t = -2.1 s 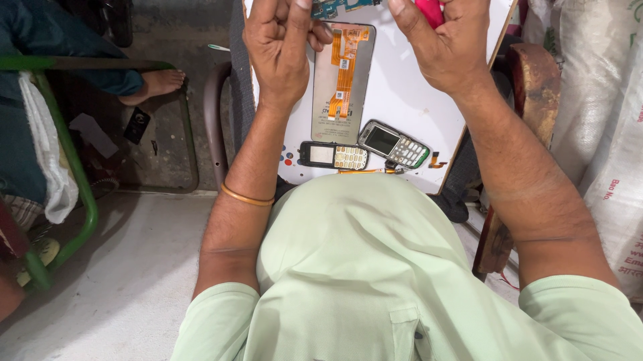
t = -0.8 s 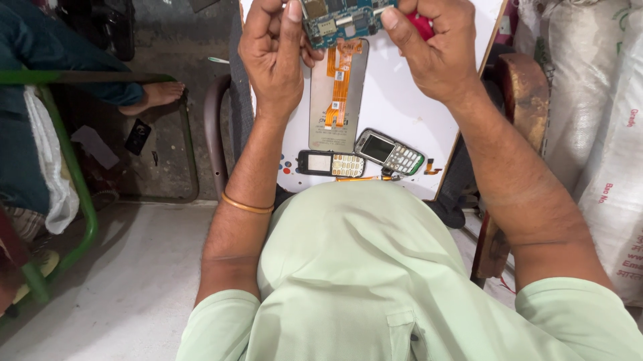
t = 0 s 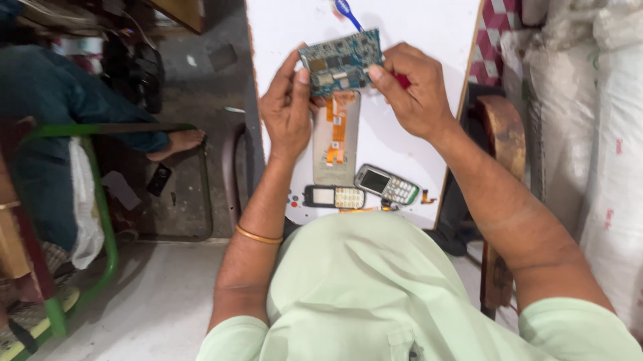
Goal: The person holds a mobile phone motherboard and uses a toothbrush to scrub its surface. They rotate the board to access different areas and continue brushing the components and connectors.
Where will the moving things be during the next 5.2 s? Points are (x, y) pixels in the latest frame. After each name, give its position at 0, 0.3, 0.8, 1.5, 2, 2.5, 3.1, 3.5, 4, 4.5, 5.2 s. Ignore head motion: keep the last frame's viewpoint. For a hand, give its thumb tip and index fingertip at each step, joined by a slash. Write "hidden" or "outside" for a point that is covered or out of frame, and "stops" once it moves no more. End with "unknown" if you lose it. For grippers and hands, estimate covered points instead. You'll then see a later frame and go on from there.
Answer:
pink and blue toothbrush: (387, 62) (387, 59) (386, 67) (383, 67) (385, 72) (393, 78) (391, 80) (393, 78) (397, 78) (394, 82) (391, 86)
left hand: (306, 76)/(300, 48) (310, 78)/(306, 53) (315, 82)/(309, 53) (345, 95)/(295, 37) (340, 91)/(298, 43) (339, 91)/(301, 48) (334, 89)/(300, 53) (330, 87)/(304, 57) (331, 87)/(302, 56) (317, 81)/(290, 48) (328, 83)/(297, 49)
right hand: (372, 70)/(385, 87) (375, 71)/(383, 83) (376, 79)/(384, 94) (371, 73)/(379, 90) (367, 74)/(376, 93) (369, 74)/(379, 90) (364, 78)/(380, 86) (369, 73)/(373, 80) (371, 74)/(378, 86) (366, 77)/(381, 92) (360, 88)/(376, 94)

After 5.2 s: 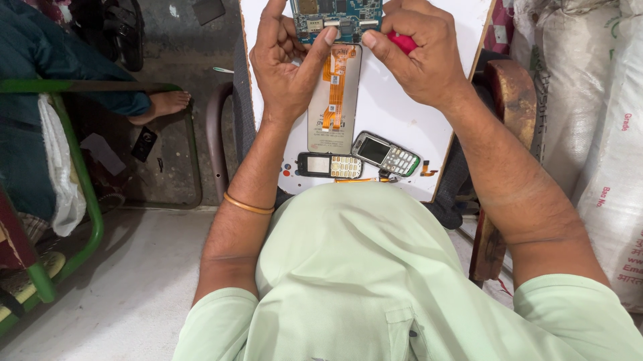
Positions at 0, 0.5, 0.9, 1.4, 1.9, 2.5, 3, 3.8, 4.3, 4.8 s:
blue phone motherboard: (337, 17) (336, 18) (336, 19) (336, 21) (337, 22) (340, 28) (341, 31) (342, 32) (339, 31) (334, 33)
pink and blue toothbrush: (400, 40) (399, 39) (400, 37) (401, 38) (410, 31) (413, 30) (415, 29) (413, 31) (409, 35) (402, 41)
left hand: (328, 35)/outside (324, 33)/outside (327, 34)/outside (330, 34)/outside (332, 37)/outside (292, 25)/(302, 13) (292, 28)/(302, 22) (300, 30)/(303, 24) (330, 40)/(308, 28) (321, 36)/(306, 24)
right hand: (364, 40)/(382, 50) (366, 37)/(378, 48) (367, 32)/(378, 48) (367, 34)/(383, 51) (383, 18)/(381, 42) (385, 22)/(377, 38) (389, 25)/(381, 36) (386, 26)/(379, 37) (379, 26)/(379, 44) (369, 36)/(379, 55)

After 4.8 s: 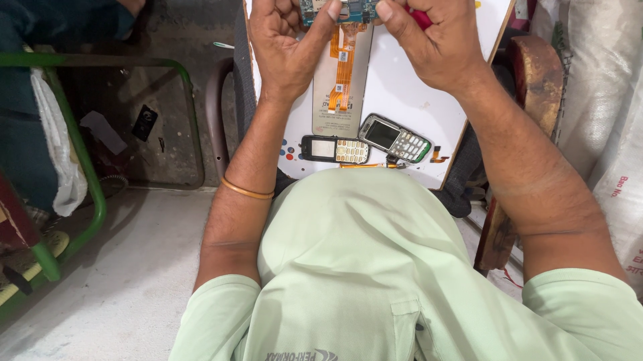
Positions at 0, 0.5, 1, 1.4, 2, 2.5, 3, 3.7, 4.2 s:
blue phone motherboard: (345, 7) (343, 9) (343, 9) (343, 9) (343, 11) (347, 11) (344, 15) (341, 17) (336, 20)
pink and blue toothbrush: (419, 16) (413, 19) (413, 18) (414, 18) (420, 15) (431, 11) (429, 14) (425, 16) (423, 18)
left hand: (330, 10)/outside (321, 8)/outside (327, 12)/(315, 0) (331, 12)/(315, 2) (333, 13)/(316, 11) (307, 6)/(310, 10) (293, 5)/(305, 15) (294, 4)/(316, 15) (296, 8)/(317, 18)
right hand: (383, 10)/(393, 32) (380, 16)/(393, 34) (379, 16)/(392, 35) (382, 16)/(390, 31) (387, 6)/(388, 25) (401, 7)/(393, 18) (398, 11)/(392, 22) outside/(395, 20) outside/(415, 21)

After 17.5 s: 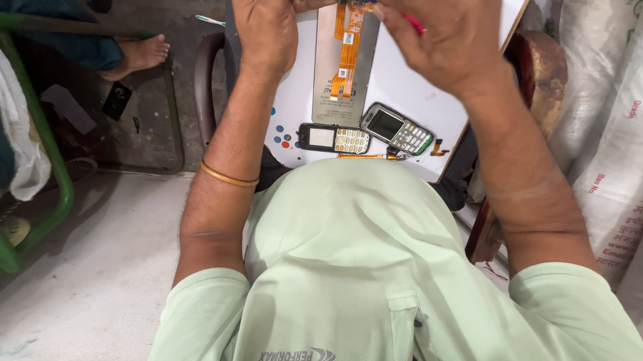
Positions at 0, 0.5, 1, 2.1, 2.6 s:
blue phone motherboard: (354, 2) outside hidden outside outside
pink and blue toothbrush: (413, 22) (414, 22) outside outside outside
left hand: outside outside outside outside (361, 2)/outside
right hand: (395, 11)/(395, 4) (393, 12)/(398, 5) (443, 0)/outside outside outside

